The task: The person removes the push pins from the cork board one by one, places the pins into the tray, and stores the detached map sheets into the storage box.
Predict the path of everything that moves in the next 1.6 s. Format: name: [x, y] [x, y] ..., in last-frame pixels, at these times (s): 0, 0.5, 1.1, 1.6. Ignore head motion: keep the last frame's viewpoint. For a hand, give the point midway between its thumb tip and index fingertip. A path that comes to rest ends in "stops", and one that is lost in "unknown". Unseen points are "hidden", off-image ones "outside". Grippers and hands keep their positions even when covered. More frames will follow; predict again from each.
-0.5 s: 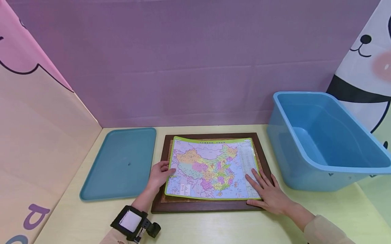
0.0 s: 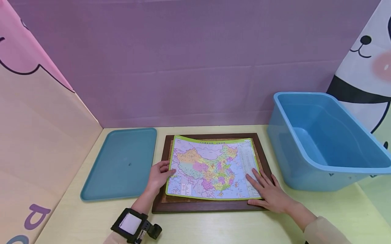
right hand: [241, 186] [242, 182] [248, 182] [265, 182]

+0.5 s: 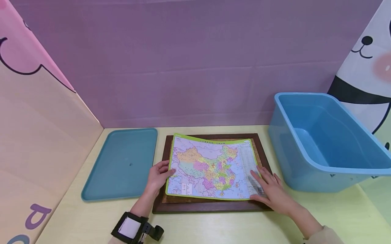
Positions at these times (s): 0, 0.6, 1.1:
right hand: [243, 182] [251, 181] [267, 181]

